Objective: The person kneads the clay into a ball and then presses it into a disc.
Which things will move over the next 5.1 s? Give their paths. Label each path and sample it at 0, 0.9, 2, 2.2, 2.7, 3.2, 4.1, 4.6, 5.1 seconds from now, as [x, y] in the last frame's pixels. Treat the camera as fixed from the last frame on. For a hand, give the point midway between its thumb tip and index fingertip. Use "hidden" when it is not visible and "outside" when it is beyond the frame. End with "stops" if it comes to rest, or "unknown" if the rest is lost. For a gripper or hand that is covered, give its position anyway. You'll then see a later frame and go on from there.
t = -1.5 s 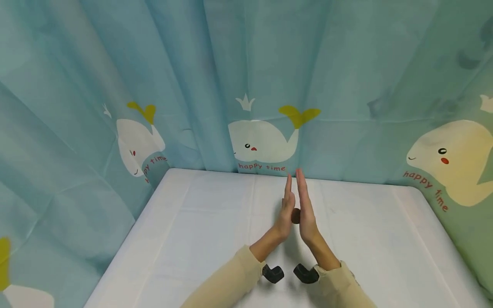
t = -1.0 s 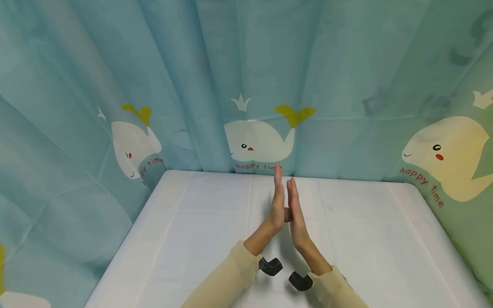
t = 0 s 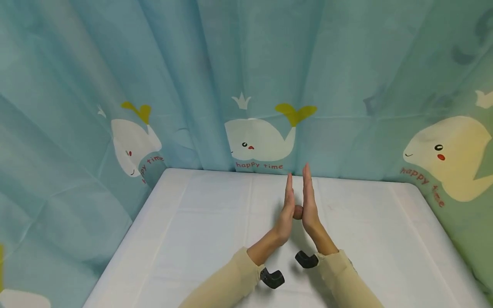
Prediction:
brown clay lump: [298, 212] [288, 212] [292, 214] [289, 215] [287, 213] [295, 209] [290, 210] [295, 210] [296, 209]
left hand: [290, 181] [282, 170] [285, 176] [283, 175] [282, 173] [288, 175] [283, 170] [288, 172] [287, 178]
right hand: [308, 174] [295, 185] [301, 183] [296, 185] [294, 183] [303, 175] [302, 182] [306, 181] [305, 174]

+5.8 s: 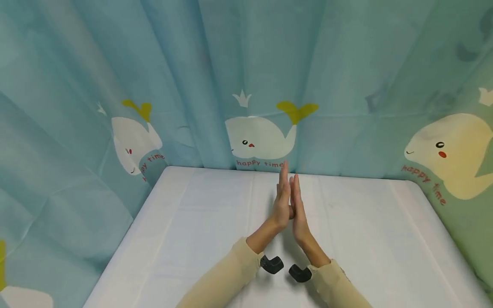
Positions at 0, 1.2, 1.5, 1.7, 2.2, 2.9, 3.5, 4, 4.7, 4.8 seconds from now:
left hand: [286, 171] [288, 177] [286, 176] [281, 175] [271, 177] [265, 178] [252, 176] [245, 175] stops
right hand: [300, 183] [310, 176] [312, 178] [314, 176] [306, 177] [314, 185] [319, 191] stops

